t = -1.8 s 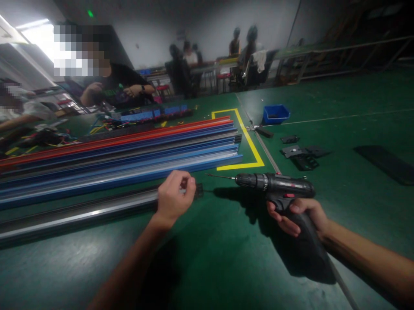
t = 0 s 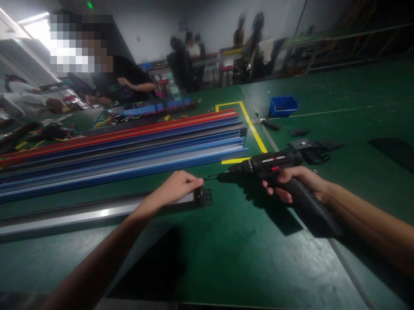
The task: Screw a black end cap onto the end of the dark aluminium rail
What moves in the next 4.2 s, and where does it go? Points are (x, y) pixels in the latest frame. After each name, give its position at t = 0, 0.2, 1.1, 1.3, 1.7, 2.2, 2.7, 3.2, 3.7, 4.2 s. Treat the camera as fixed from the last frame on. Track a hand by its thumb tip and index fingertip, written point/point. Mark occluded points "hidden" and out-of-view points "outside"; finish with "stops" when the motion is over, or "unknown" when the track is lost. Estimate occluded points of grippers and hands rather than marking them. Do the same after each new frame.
black cordless drill: (275, 165) (277, 167) (273, 172) (274, 172) (273, 173) (272, 173) (272, 173) (268, 167) (266, 164) (266, 164)
right hand: (280, 182)/(267, 187) (281, 182)/(267, 187) (282, 188)/(267, 193) (282, 188)/(268, 193) (282, 188)/(267, 194) (281, 188)/(266, 194) (281, 189)/(266, 193) (276, 181)/(264, 187) (275, 176)/(264, 183) (274, 176)/(263, 185)

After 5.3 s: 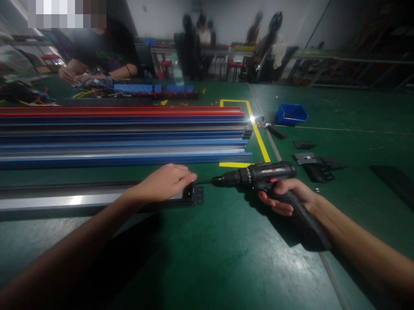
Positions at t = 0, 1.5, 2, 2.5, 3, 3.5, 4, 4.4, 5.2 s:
left hand: (196, 177)/(188, 188) (200, 183)/(210, 173) unknown

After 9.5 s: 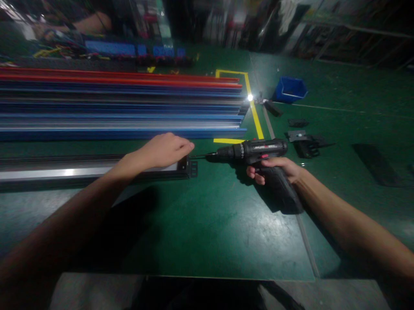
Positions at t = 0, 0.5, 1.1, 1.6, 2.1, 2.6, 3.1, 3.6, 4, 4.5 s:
left hand: (193, 147)/(182, 157) (178, 149)/(167, 159) stops

